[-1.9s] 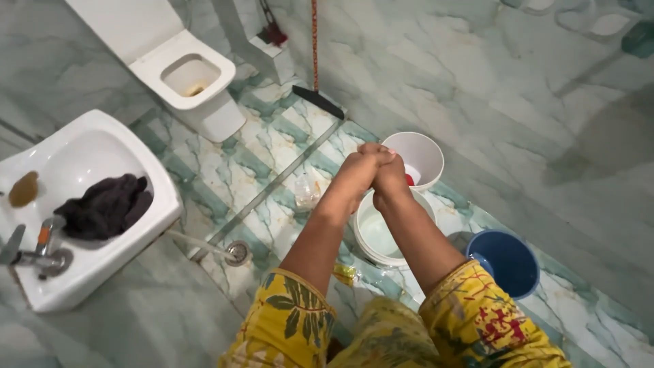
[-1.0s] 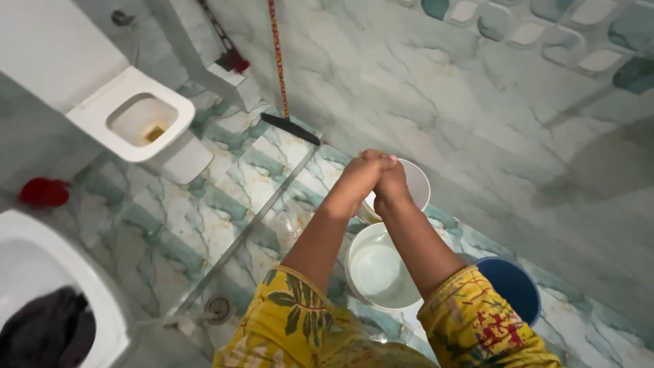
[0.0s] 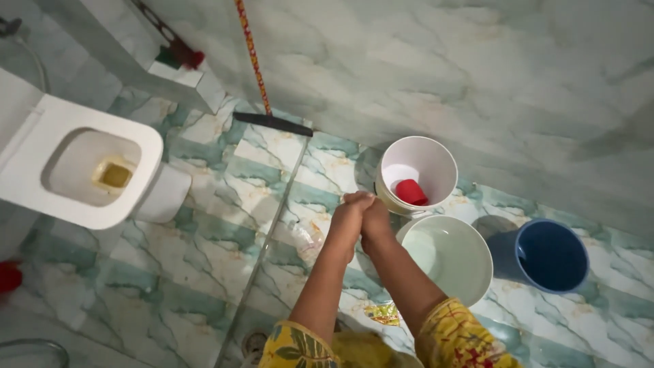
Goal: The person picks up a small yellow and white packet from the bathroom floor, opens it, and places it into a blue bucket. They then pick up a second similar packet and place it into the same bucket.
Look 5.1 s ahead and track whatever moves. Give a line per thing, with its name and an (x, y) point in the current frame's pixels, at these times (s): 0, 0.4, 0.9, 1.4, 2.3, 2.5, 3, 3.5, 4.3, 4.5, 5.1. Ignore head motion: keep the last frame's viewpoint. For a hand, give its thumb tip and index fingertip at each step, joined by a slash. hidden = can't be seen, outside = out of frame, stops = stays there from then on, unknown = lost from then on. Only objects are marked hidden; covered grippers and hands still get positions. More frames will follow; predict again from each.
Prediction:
clear plastic packet with yellow and red label: (309, 239) (309, 239) (309, 239) (309, 239) (358, 224) (355, 222) (349, 224) (360, 212) (432, 213) (454, 216) (602, 269)
left hand: (368, 196)/(370, 196) (356, 205)/(362, 209) (346, 208)/(353, 212) (343, 219)/(353, 227) (341, 233)/(352, 235) (339, 232)/(349, 234) (337, 229)/(347, 230) (347, 217)/(356, 218) (406, 204)/(413, 207) (433, 196)/(438, 198) (553, 221)/(551, 216)
right hand: (350, 198)/(347, 197) (342, 208)/(349, 214) (336, 211)/(339, 215) (346, 224)/(352, 222) (381, 235)/(373, 231) (382, 237)/(374, 229) (379, 239)/(375, 228) (389, 232)/(389, 217) (452, 240)/(454, 226) (480, 244)/(483, 236) (650, 292)/(647, 292)

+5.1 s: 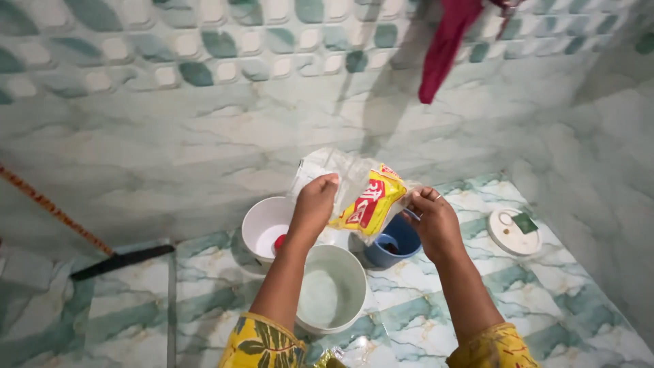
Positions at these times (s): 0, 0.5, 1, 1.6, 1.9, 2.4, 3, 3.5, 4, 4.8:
clear plastic packet with yellow and red label: (358, 194) (435, 208) (476, 203) (489, 210) (486, 210) (482, 185) (472, 175) (493, 158) (493, 152) (521, 161)
left hand: (335, 180)/(338, 178) (445, 180)/(441, 192) (476, 178)/(470, 187) (483, 170)/(487, 180) (476, 165)/(481, 176) (453, 143)/(462, 145) (434, 136)/(446, 134) (491, 187)/(483, 177) (478, 196)/(467, 172) (485, 187)/(478, 170)
right hand: (416, 192)/(415, 193) (480, 188)/(472, 188) (523, 187)/(517, 188) (538, 183)/(532, 185) (537, 181)/(531, 182) (521, 193)/(512, 190) (509, 204)/(503, 197) (533, 186)/(536, 182) (538, 190)/(550, 186) (567, 187)/(594, 189)

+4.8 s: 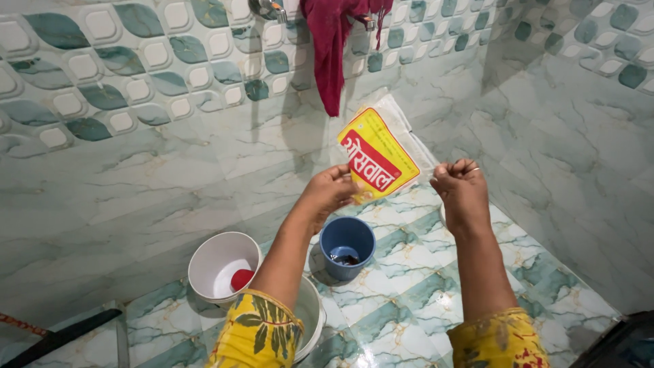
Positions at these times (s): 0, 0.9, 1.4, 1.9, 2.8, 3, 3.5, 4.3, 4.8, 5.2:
clear plastic packet with yellow and red label: (381, 155) (382, 197) (387, 200) (387, 213) (396, 212) (394, 212) (390, 205) (398, 215) stops
left hand: (361, 185)/(359, 170) (357, 158)/(359, 156) (358, 150)/(366, 166) (380, 159)/(382, 180) (378, 172)/(379, 172) (376, 169)/(378, 171) (369, 161)/(370, 166) (379, 173)/(381, 177) (381, 173)/(389, 180) (381, 180)/(388, 184)
right hand: (437, 170)/(456, 167) (442, 168)/(458, 163) (444, 163)/(460, 161) (392, 165)/(394, 155) (399, 160)/(398, 157) (401, 159)/(398, 156) (402, 149)/(400, 145) (388, 153)/(388, 154) (392, 149)/(391, 152) (398, 148)/(396, 149)

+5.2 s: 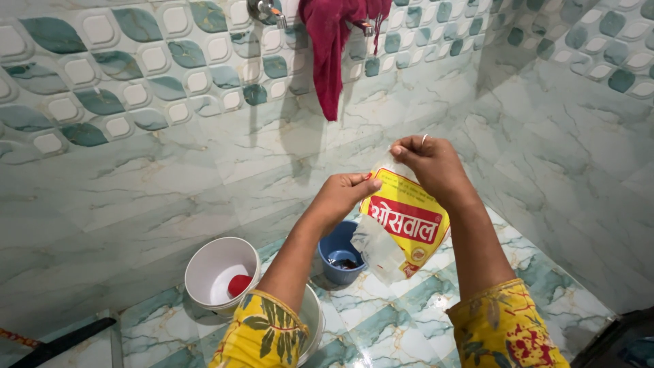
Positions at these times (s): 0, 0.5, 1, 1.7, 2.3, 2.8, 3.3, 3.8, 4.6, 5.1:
clear plastic packet with yellow and red label: (400, 219) (416, 196) (400, 209) (388, 192) (387, 187) (386, 186) (388, 185) (382, 200) (383, 207) (384, 211)
left hand: (379, 183)/(386, 186) (360, 182)/(365, 174) (388, 183)/(391, 182) (359, 165)/(367, 164) (354, 161)/(361, 161) (343, 165)/(354, 162) (345, 166)/(351, 157) (354, 157)/(356, 155) (361, 166)/(364, 169) (352, 156)/(361, 170)
right hand: (395, 151)/(393, 152) (428, 135)/(424, 137) (405, 147)/(402, 147) (439, 147)/(437, 141) (421, 182)/(425, 155) (423, 181)/(432, 156) (429, 174)/(437, 153) (421, 181)/(423, 163) (427, 160)/(423, 166) (431, 158)/(423, 165)

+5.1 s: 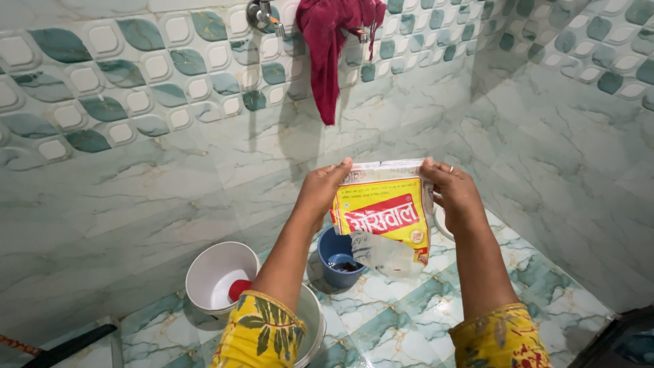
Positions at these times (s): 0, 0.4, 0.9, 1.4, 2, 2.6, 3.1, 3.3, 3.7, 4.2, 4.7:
clear plastic packet with yellow and red label: (381, 215) (386, 217) (392, 190) (383, 222) (367, 227) (357, 214) (359, 202) (357, 200) (344, 186) (346, 166) (361, 159)
left hand: (349, 160)/(359, 174) (342, 159)/(355, 184) (343, 148)/(343, 145) (395, 177)/(393, 169) (383, 172)/(381, 171) (375, 164)/(367, 159) (380, 164)/(375, 171) (374, 155)/(371, 161) (348, 130)/(348, 142) (303, 114)/(311, 123) (303, 126)/(312, 129)
right hand: (427, 161)/(419, 169) (430, 162)/(423, 167) (443, 153)/(431, 163) (402, 171)/(396, 180) (391, 188)/(387, 190) (395, 189)/(391, 191) (389, 194)/(385, 195) (390, 194)/(386, 196) (404, 203)/(402, 200) (432, 188)/(431, 186) (401, 177)/(396, 166)

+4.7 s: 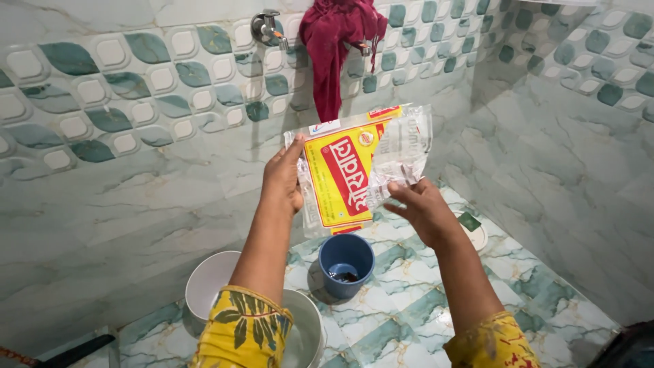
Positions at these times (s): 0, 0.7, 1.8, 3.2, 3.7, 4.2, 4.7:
clear plastic packet with yellow and red label: (358, 168) (371, 172) (366, 172) (352, 147) (373, 127) (374, 123) (381, 120)
left hand: (301, 136)/(309, 139) (309, 159)/(306, 154) (345, 177)/(350, 178) (313, 149)/(311, 165) (320, 152)/(325, 181) (335, 154)/(319, 180) (342, 150)/(321, 177)
right hand: (396, 186)/(391, 175) (440, 158)/(429, 163) (387, 197)/(385, 178) (407, 161)/(401, 170) (429, 153)/(414, 164) (427, 151)/(424, 160) (432, 149)/(428, 161)

